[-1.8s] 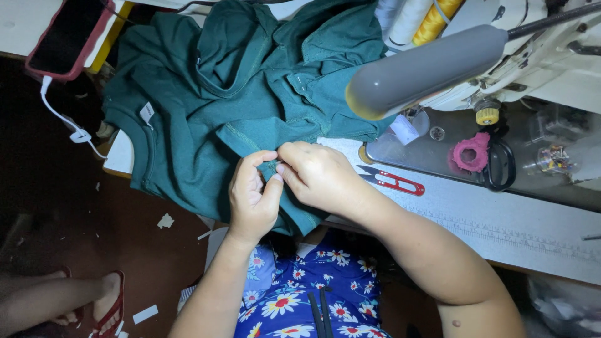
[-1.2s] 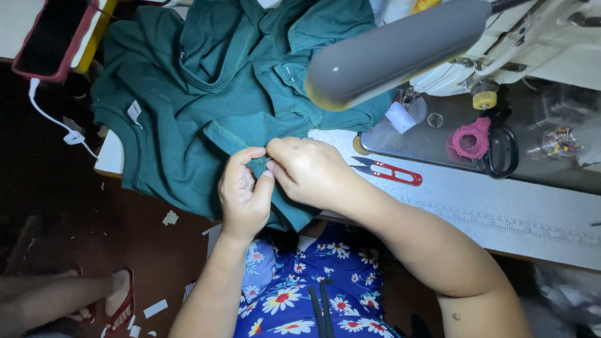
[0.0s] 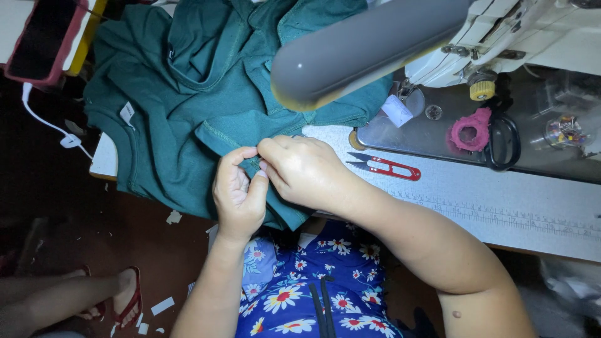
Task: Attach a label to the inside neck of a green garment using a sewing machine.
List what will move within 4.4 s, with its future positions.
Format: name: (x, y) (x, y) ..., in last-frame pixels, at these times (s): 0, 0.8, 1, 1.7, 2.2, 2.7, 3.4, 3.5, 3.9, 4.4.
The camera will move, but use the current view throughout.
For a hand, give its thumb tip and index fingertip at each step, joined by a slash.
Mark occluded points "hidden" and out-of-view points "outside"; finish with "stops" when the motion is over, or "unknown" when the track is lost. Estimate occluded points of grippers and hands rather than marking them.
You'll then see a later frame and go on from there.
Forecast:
left hand: (260, 172)/(252, 152) (254, 171)/(244, 151) (249, 173)/(240, 153) (260, 168)/(253, 149) (263, 170)/(256, 151) (273, 174)/(252, 137) (272, 172)/(251, 139) (273, 173)/(253, 138) stops
right hand: (265, 164)/(263, 158) (262, 164)/(258, 156) (262, 165)/(257, 155) (266, 161)/(267, 160) (270, 153)/(275, 160) (273, 152)/(274, 157) (274, 153)/(274, 158) (274, 154)/(274, 158) (271, 156)/(272, 160) (274, 159)/(276, 163)

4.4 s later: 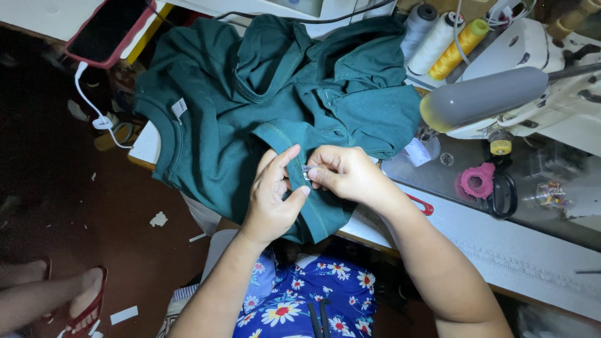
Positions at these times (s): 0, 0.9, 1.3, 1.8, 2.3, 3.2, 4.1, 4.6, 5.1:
metal razor blade: (309, 170) (300, 170) (296, 169) (301, 170) (296, 183) (293, 187) (293, 180) (304, 167) (305, 171)
left hand: (304, 188)/(295, 147) (291, 176)/(288, 182) (282, 181)/(280, 189) (284, 187)/(283, 193) (277, 190)/(276, 198) (277, 194)/(276, 203) (280, 194)/(271, 208) (283, 187)/(271, 196) (290, 187)/(278, 194)
right hand: (310, 171)/(310, 175) (301, 172)/(304, 178) (302, 172)/(305, 172) (307, 170)/(308, 176) (296, 187)/(305, 189) (293, 191)/(303, 194) (292, 184)/(302, 184) (301, 168)/(310, 171) (302, 175)/(311, 180)

